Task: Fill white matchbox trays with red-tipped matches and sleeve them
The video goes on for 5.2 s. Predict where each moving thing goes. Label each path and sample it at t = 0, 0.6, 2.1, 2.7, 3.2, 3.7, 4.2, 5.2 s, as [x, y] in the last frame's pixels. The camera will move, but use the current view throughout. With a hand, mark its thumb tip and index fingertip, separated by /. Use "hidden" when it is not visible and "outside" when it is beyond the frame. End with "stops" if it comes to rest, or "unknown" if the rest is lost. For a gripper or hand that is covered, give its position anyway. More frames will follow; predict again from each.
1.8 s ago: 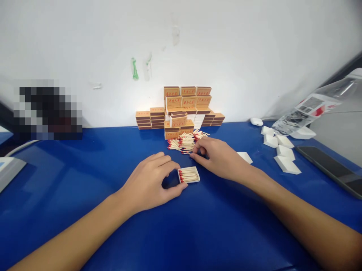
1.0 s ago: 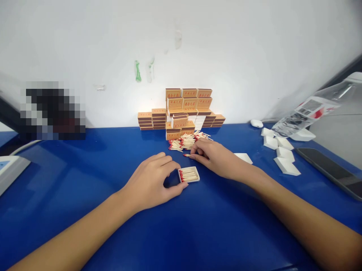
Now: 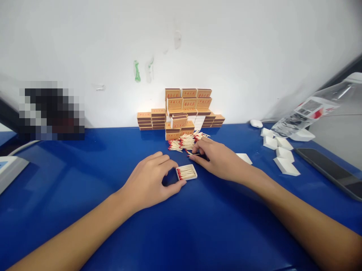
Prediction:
red-tipped match: [191, 155] [186, 170] hidden hidden hidden hidden hidden hidden
small bunch of red-tipped matches: hidden hidden [189, 143] [184, 169] [185, 169] [185, 169] [185, 170] hidden
right hand: [191, 155]/[197, 157] [194, 167]/[194, 172] [192, 145]/[192, 148] [190, 168]/[188, 172] [189, 167]/[193, 171] [190, 168]/[194, 172] [187, 168]/[191, 168] [187, 171]/[192, 170]

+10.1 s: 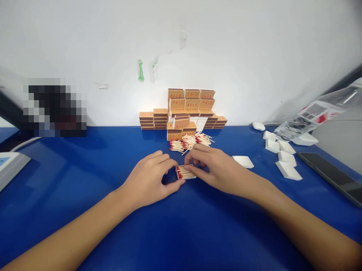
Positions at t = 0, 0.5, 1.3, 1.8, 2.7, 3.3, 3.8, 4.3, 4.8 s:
white matchbox tray: [186, 172] [185, 174] [186, 172] [186, 172] [186, 171] [183, 165] [183, 164] [183, 166] [184, 167]
small bunch of red-tipped matches: hidden hidden hidden hidden [192, 145] [183, 160] [182, 161] [183, 163] hidden
left hand: [182, 178]/[176, 172] [182, 178]/[176, 173] [182, 178]/[178, 172] [182, 178]/[177, 172] [182, 177]/[177, 172] [180, 171]/[174, 166] [180, 170]/[174, 165] [180, 172]/[174, 166] [181, 173]/[175, 167]
right hand: [188, 167]/[187, 170] [190, 170]/[179, 176] [198, 170]/[188, 178] [193, 152]/[185, 150] [195, 148]/[186, 139] [184, 157]/[186, 161] [187, 159]/[186, 161] [190, 160]/[189, 163] [193, 153]/[198, 154]

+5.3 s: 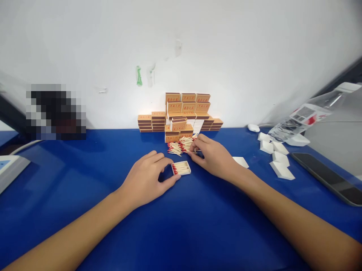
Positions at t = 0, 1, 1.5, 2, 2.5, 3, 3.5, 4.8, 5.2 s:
small bunch of red-tipped matches: [188, 151] [181, 165] [181, 166] [181, 166] hidden hidden hidden hidden hidden
red-tipped match: hidden hidden hidden hidden [187, 159] [181, 165] [181, 166] hidden hidden
right hand: [191, 151]/[192, 152] [186, 164]/[185, 166] [186, 164]/[185, 166] [186, 164]/[183, 166] [192, 157]/[194, 161] [187, 162]/[187, 165] [186, 167]/[180, 168] [188, 164]/[187, 167] [189, 170]/[184, 173]

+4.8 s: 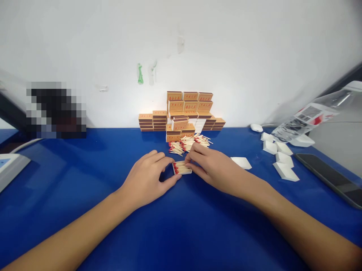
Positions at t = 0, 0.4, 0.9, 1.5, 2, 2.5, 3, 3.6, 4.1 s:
white matchbox tray: [182, 168] [181, 168] [181, 165] [184, 170] [182, 165] [178, 156] [178, 154] stops
orange matchbox sleeve: [220, 120] [220, 120] [220, 120] [220, 120] [218, 114] [195, 151] [195, 152] [197, 153] [199, 153]
left hand: [180, 174]/[174, 167] [179, 173]/[174, 167] [178, 171]/[174, 164] [181, 176]/[177, 167] [179, 172]/[174, 163] [175, 164]/[171, 153] [174, 162]/[172, 148] [175, 159]/[171, 146] [175, 159]/[172, 145]
right hand: [190, 164]/[188, 167] [190, 170]/[185, 173] [219, 153]/[216, 146] [224, 123]/[225, 122] [215, 111]/[225, 119] [197, 144]/[205, 156] [198, 147]/[204, 158] [202, 145]/[210, 160] [201, 150]/[209, 163]

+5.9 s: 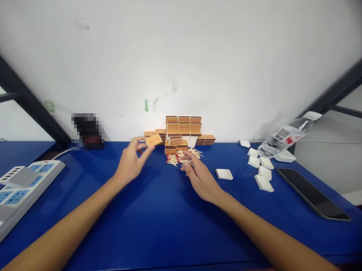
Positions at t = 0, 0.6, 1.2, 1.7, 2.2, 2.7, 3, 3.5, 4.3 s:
orange matchbox sleeve: [153, 140] [147, 131] stops
white matchbox tray: [224, 174] [224, 174] [224, 174] [210, 167] [180, 180] [180, 180] [180, 180] [168, 176] [174, 181]
small bunch of red-tipped matches: hidden hidden hidden hidden [172, 159] [171, 159] [171, 159] [170, 159] [180, 166]
left hand: [152, 148]/[147, 139] [147, 133]/[144, 128] [144, 141]/[142, 144] [160, 161]/[157, 160] [178, 187]/[176, 172] [177, 185]/[178, 173] [177, 185]/[178, 177] [165, 180]/[165, 174] [170, 184]/[168, 178]
right hand: [183, 162]/[181, 152] [191, 156]/[188, 156] [230, 164]/[231, 163] [209, 175]/[208, 169] [187, 159]/[186, 155] [171, 162]/[174, 160] [171, 162]/[174, 159] [170, 164]/[175, 161] [178, 167]/[183, 169]

